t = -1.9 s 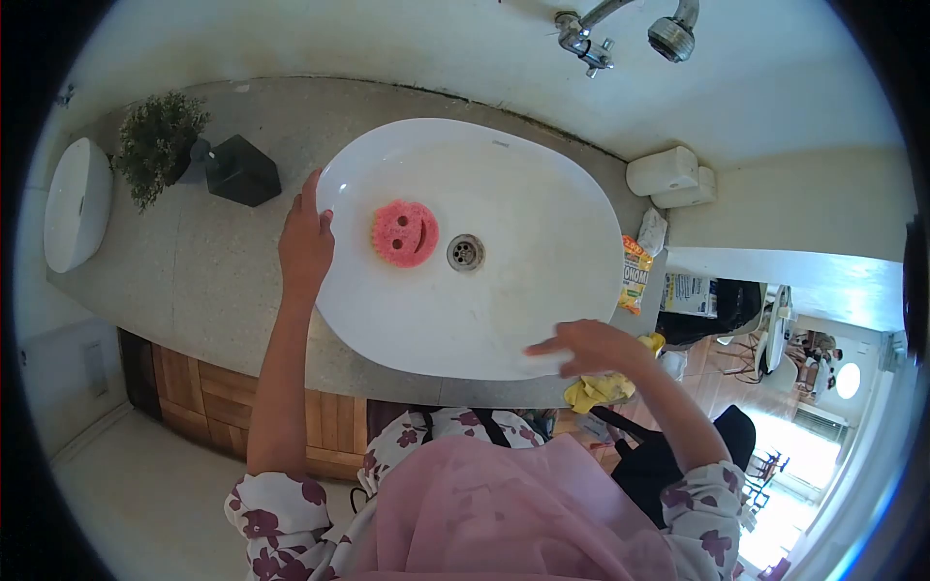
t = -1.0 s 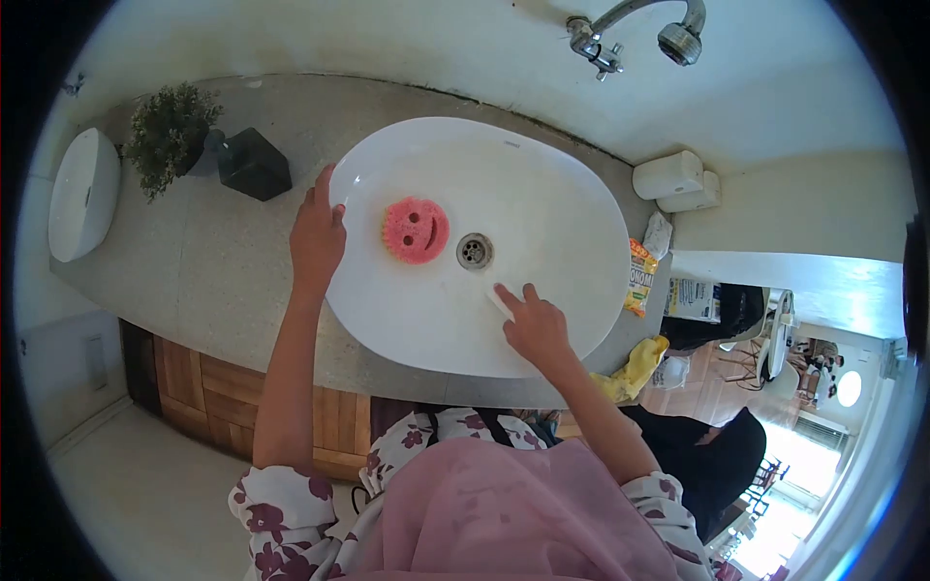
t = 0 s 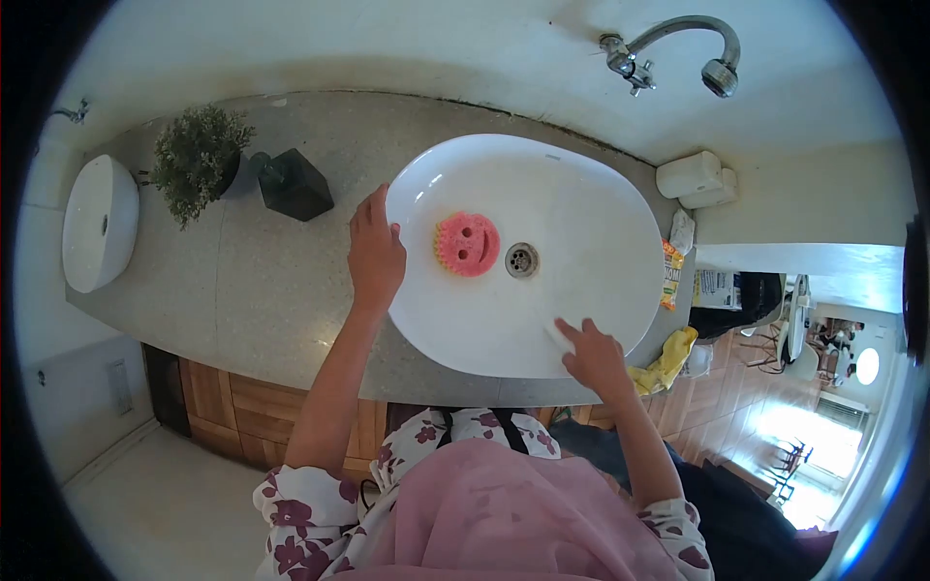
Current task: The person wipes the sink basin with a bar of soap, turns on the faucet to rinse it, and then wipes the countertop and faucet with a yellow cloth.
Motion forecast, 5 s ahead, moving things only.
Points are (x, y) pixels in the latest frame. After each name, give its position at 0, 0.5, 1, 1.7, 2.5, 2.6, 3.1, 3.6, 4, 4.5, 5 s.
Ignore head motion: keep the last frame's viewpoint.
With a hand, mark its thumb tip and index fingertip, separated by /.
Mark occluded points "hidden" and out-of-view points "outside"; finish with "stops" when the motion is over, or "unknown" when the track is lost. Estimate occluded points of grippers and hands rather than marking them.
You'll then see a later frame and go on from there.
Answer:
white oval soap bar: (562, 337) (555, 327) (559, 326) (564, 323) (550, 284) (544, 307) (554, 295) (563, 269) (561, 282) (559, 241) (565, 263)
right hand: (570, 352)/(560, 314) (556, 346)/(554, 306) (564, 339)/(558, 301) (573, 339)/(560, 303) (554, 313)/(545, 270) (554, 323)/(544, 282) (562, 314)/(549, 274) (568, 289)/(559, 250) (566, 300)/(562, 260) (561, 267)/(559, 226) (569, 292)/(564, 253)

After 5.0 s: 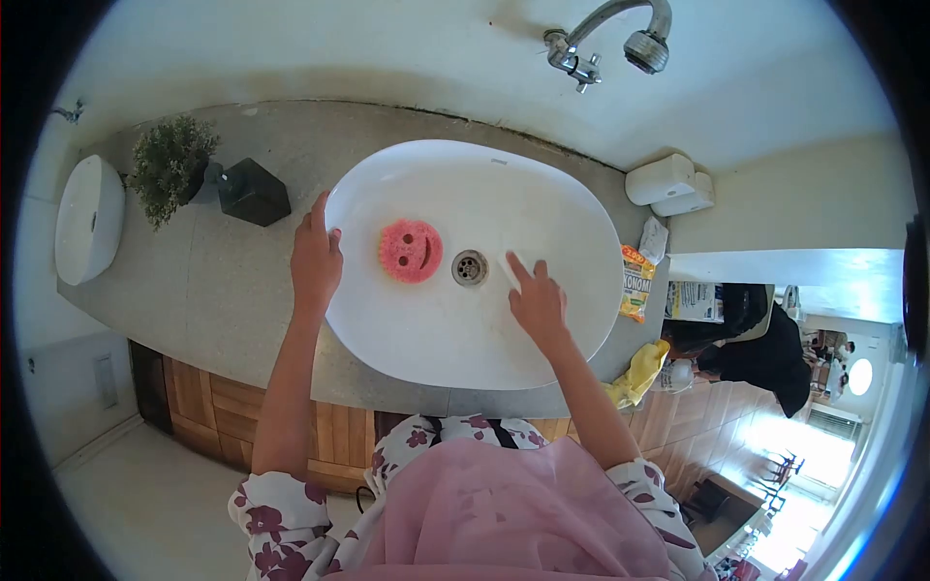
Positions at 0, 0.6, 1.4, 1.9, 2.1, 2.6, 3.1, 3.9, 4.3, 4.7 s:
white oval soap bar: (513, 272) (524, 319) (522, 355) (524, 356) (511, 322) (523, 338) (530, 372) (533, 372) (527, 368) (523, 362)
right hand: (517, 302)/(512, 260) (533, 336)/(514, 303) (539, 368)/(511, 340) (539, 367)/(514, 341) (526, 339)/(503, 313) (533, 356)/(515, 328) (540, 380)/(520, 351) (550, 382)/(523, 358) (548, 377)/(520, 354) (544, 375)/(517, 349)

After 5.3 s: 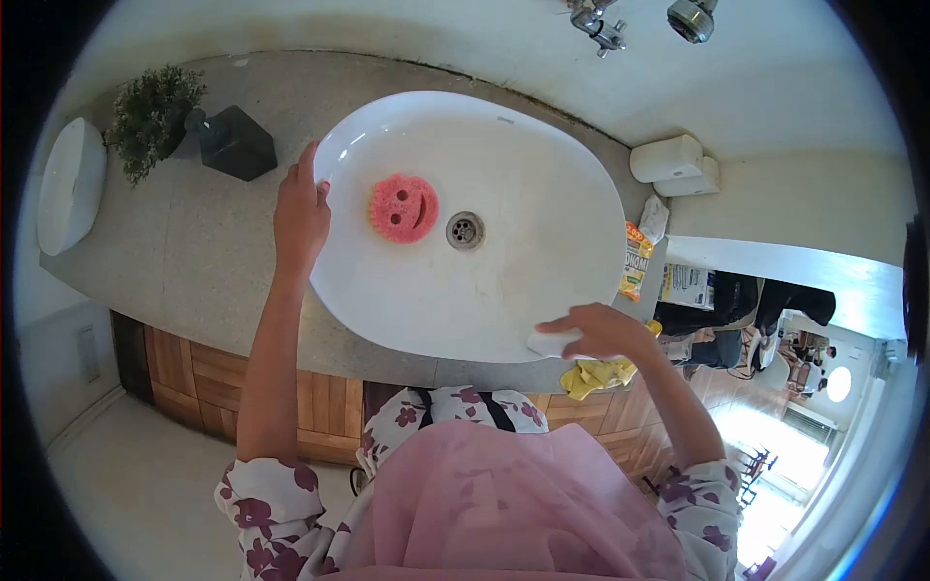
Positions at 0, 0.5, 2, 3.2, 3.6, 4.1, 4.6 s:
white oval soap bar: (552, 343) (530, 339) (516, 284) (516, 303) (523, 315) (516, 273) (523, 229)
right hand: (561, 355)/(532, 328) (555, 353)/(522, 330) (525, 316)/(517, 278) (533, 325)/(509, 295) (534, 336)/(510, 302) (524, 297)/(513, 256) (521, 264)/(519, 220)

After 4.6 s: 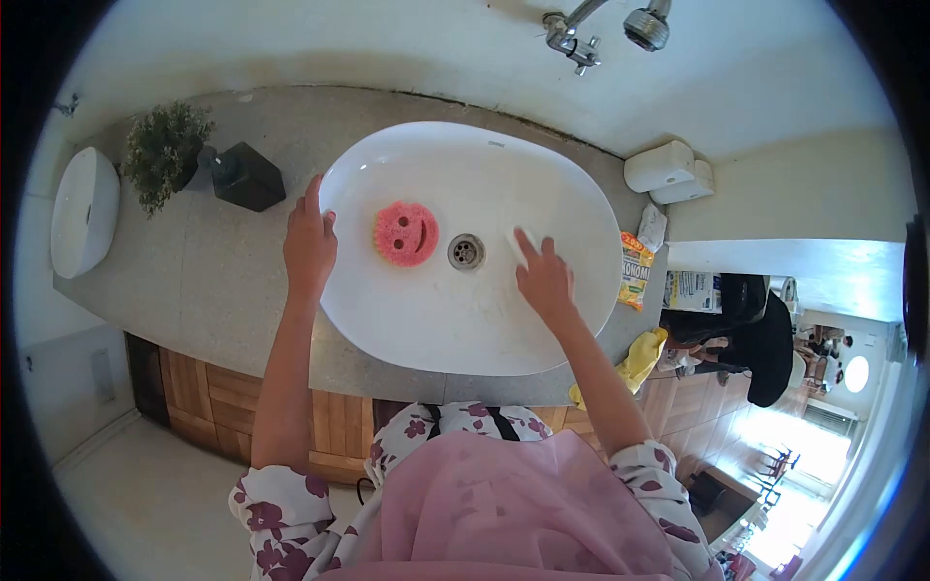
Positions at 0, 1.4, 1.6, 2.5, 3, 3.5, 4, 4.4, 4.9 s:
white oval soap bar: (520, 247) (489, 282) (490, 273) (498, 258) (484, 276) (485, 254) (465, 261) (466, 270) (481, 278)
right hand: (520, 280)/(516, 239) (497, 303)/(493, 261) (497, 301)/(489, 260) (498, 286)/(491, 246) (488, 296)/(481, 255) (487, 281)/(479, 241) (480, 285)/(462, 248) (477, 293)/(458, 257) (492, 296)/(474, 262)

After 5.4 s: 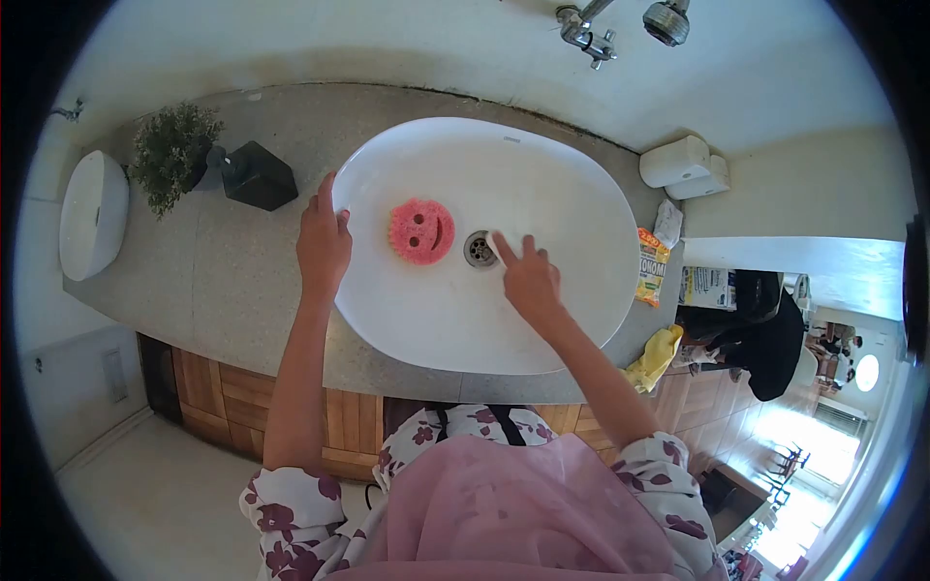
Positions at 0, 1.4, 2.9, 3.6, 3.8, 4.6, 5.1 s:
white oval soap bar: (498, 248) (492, 247) (500, 271) (517, 276) (515, 262) (542, 219) (550, 210)
left hand: (341, 214)/(331, 174) (342, 213)/(331, 174) (341, 212)/(329, 175) (342, 212)/(330, 175) (341, 213)/(330, 175) (344, 216)/(330, 174) (396, 172)/(390, 128)
right hand: (510, 278)/(493, 240) (518, 264)/(488, 236) (520, 289)/(485, 262) (533, 297)/(504, 263) (532, 288)/(507, 253) (537, 249)/(545, 210) (545, 236)/(559, 195)

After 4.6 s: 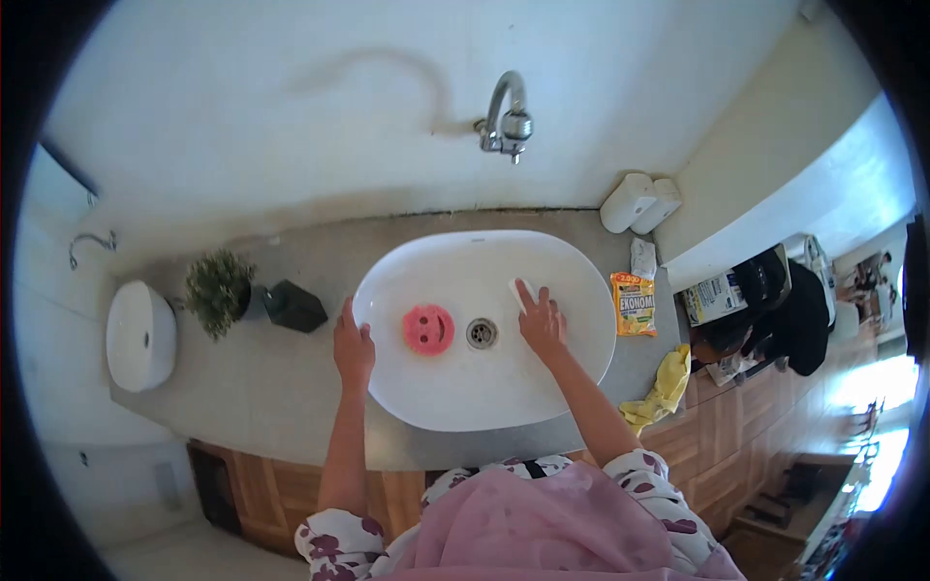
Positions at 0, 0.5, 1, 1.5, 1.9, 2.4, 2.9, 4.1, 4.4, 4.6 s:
white oval soap bar: (520, 295) (523, 286) (534, 252) (549, 251) (541, 250) (556, 251) (539, 244) (515, 250) (518, 250) (487, 252)
left hand: (365, 327)/(348, 298) (394, 288)/(380, 257) (400, 261)/(391, 245) stops
right hand: (524, 320)/(520, 287) (526, 308)/(526, 272) (557, 268)/(529, 245) (567, 266)/(536, 247) (559, 261)/(528, 249) (568, 259)/(538, 247) (545, 258)/(527, 232) (531, 258)/(499, 250) (531, 257)/(500, 250) (512, 260)/(481, 252)

